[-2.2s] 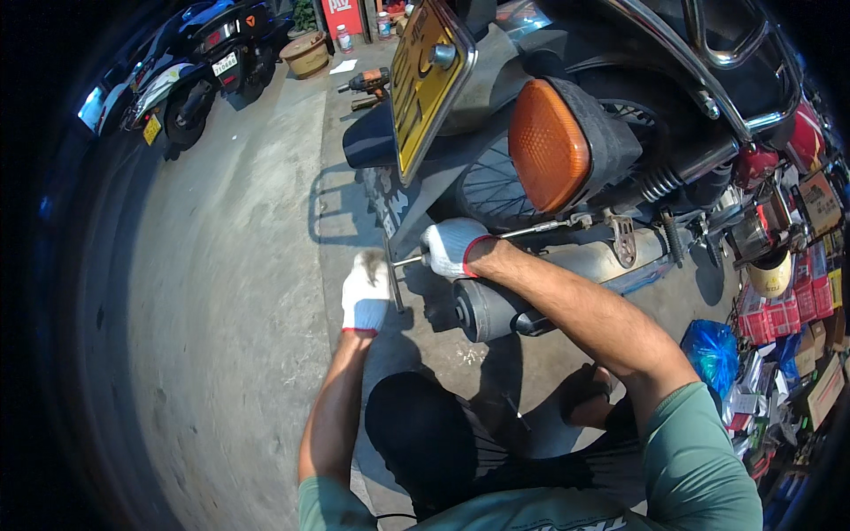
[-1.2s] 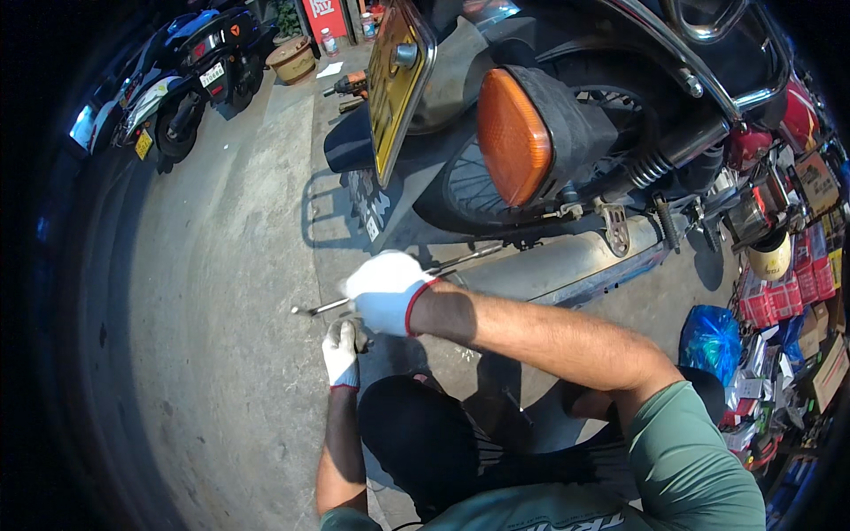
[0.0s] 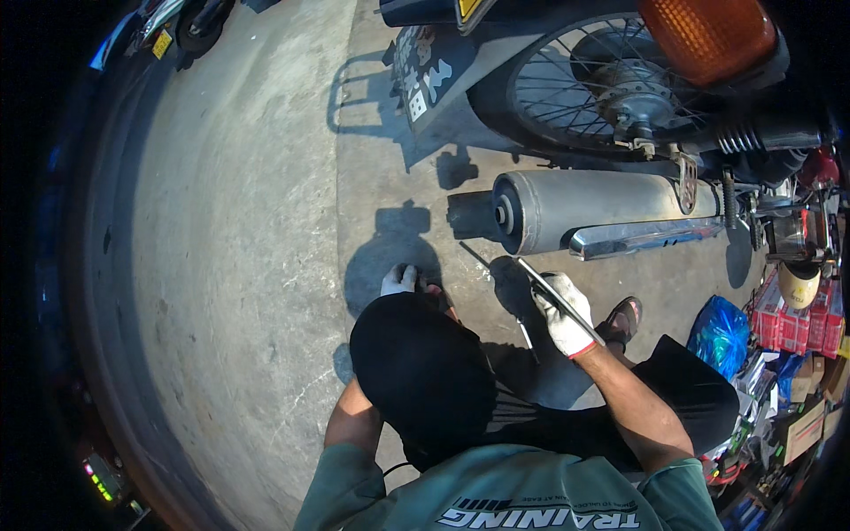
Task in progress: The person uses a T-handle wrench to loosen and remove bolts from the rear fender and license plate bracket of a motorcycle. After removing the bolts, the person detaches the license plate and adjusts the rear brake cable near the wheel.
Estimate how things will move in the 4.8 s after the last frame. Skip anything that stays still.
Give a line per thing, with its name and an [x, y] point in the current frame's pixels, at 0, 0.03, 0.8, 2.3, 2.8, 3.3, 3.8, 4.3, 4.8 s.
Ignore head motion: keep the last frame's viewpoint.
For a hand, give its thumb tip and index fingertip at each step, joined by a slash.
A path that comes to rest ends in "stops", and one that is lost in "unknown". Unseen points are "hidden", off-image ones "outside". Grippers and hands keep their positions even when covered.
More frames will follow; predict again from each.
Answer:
long metal T-handle socket wrench: [558, 303] [560, 303] [644, 270] [574, 294] stops
small silver open-end spanner: [527, 340] [527, 340] [527, 340] [522, 335] [546, 341] [782, 186] [677, 141] [663, 148] [655, 166]
left hand: [416, 269]/[416, 266] [417, 266]/[418, 265] [389, 204]/[400, 206] [411, 219]/[418, 222] [464, 162]/[469, 160] [564, 212]/[563, 175] stops
right hand: [545, 293]/[542, 291] [546, 295]/[543, 293] [596, 284]/[603, 271] [517, 342]/[519, 337] [534, 330]/[531, 323] [738, 176]/[731, 175] [652, 139]/[651, 136] [646, 152]/[645, 148] [644, 173]/[646, 162]

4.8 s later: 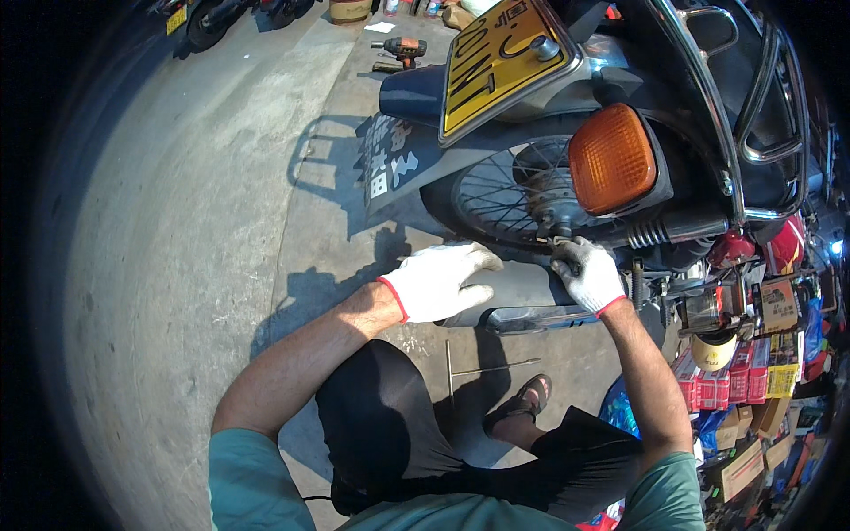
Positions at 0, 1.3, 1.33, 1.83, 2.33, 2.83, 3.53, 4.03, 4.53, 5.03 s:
small silver open-end spanner: [566, 260] [569, 235] [571, 239] [577, 259] [564, 216] [573, 264] [569, 228] [577, 243] [586, 258] [577, 255]
left hand: [486, 292]/[492, 263] [487, 290]/[493, 263] [487, 290]/[492, 263] [487, 290]/[492, 264] [486, 290]/[492, 263] [486, 291]/[493, 263] [487, 291]/[490, 265] [565, 399]/[576, 364] [590, 481]/[612, 453] [580, 484]/[604, 457]
right hand: [559, 265]/[562, 255] [565, 234]/[567, 229] [565, 244]/[566, 236] [568, 260]/[572, 253] [563, 216]/[570, 210] [565, 262]/[570, 257] [565, 228]/[569, 221] [574, 252]/[575, 246] stops

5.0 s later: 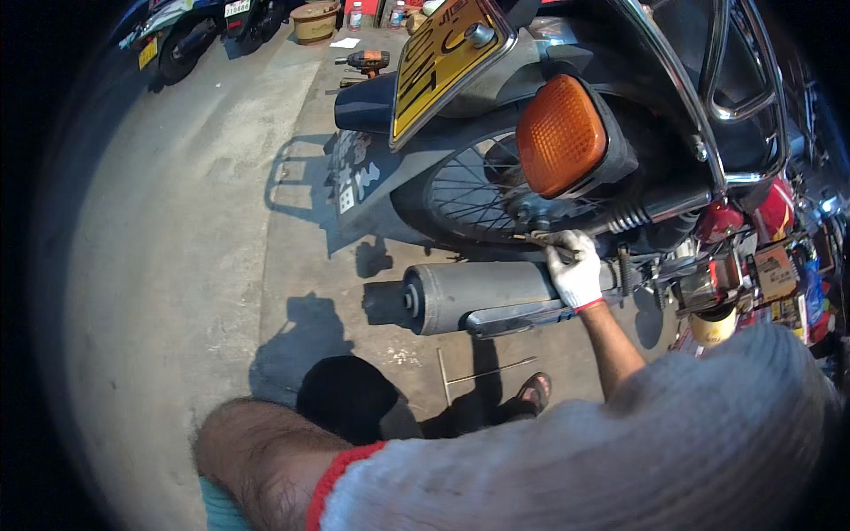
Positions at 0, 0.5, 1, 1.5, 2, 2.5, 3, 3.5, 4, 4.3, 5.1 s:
small silver open-end spanner: [562, 251] [559, 251] [557, 251] [554, 252] [542, 215] [548, 223] [555, 256] [541, 220] [527, 219] [551, 238] [549, 224]
left hand: [582, 485]/[605, 455] [565, 397]/[574, 345] [471, 284]/[465, 262] [480, 281]/[470, 260] stops
right hand: [554, 249]/[556, 245] [550, 250]/[550, 242] [544, 204]/[546, 198] [549, 246]/[554, 242] [540, 204]/[547, 197] [540, 214]/[549, 216] [547, 250]/[553, 243] [543, 207]/[548, 203] [531, 194]/[538, 199] [547, 242]/[554, 233] [545, 223]/[552, 224]

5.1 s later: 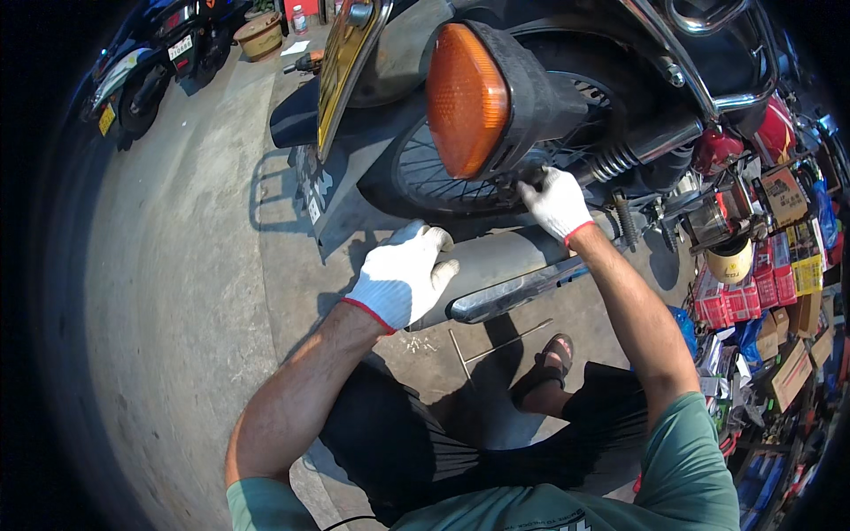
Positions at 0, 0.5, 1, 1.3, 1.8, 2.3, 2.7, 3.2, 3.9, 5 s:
small silver open-end spanner: [526, 182] [527, 189] [520, 170] [515, 162] [509, 156] [533, 209] [496, 154] [500, 158] [504, 155] [524, 194]
right hand: [521, 182]/[531, 181] [522, 191]/[528, 189] [514, 167]/[518, 171] [510, 168]/[515, 165] [509, 157]/[516, 159] [525, 205]/[532, 201] [505, 152]/[508, 153] [500, 158]/[504, 155] [509, 149]/[516, 149] [524, 195]/[531, 192]

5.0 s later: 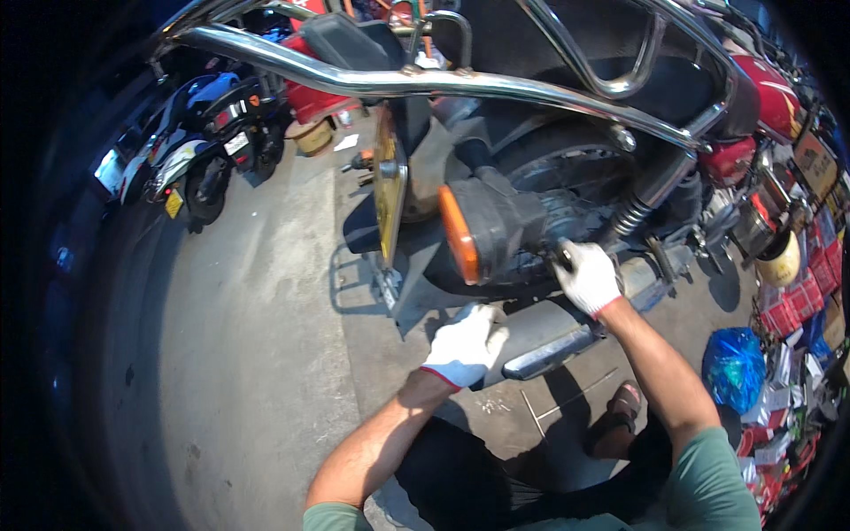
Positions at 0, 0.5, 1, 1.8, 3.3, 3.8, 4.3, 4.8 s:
small silver open-end spanner: [562, 260] [567, 257] [573, 254] [567, 247] [525, 249] [621, 264] [613, 265] [614, 266]
left hand: [507, 330]/[497, 316] [508, 327]/[498, 313] [510, 329]/[495, 314] [507, 328]/[499, 317] [509, 270]/[499, 273] [548, 276]/[534, 275] [544, 268]/[543, 286] [545, 267]/[544, 284]
right hand: [562, 261]/[568, 257] [541, 225]/[549, 220] [569, 254]/[573, 250] [562, 246]/[566, 238] [528, 245]/[532, 245] [618, 266]/[615, 266] [615, 274]/[614, 267] [616, 274]/[614, 267]

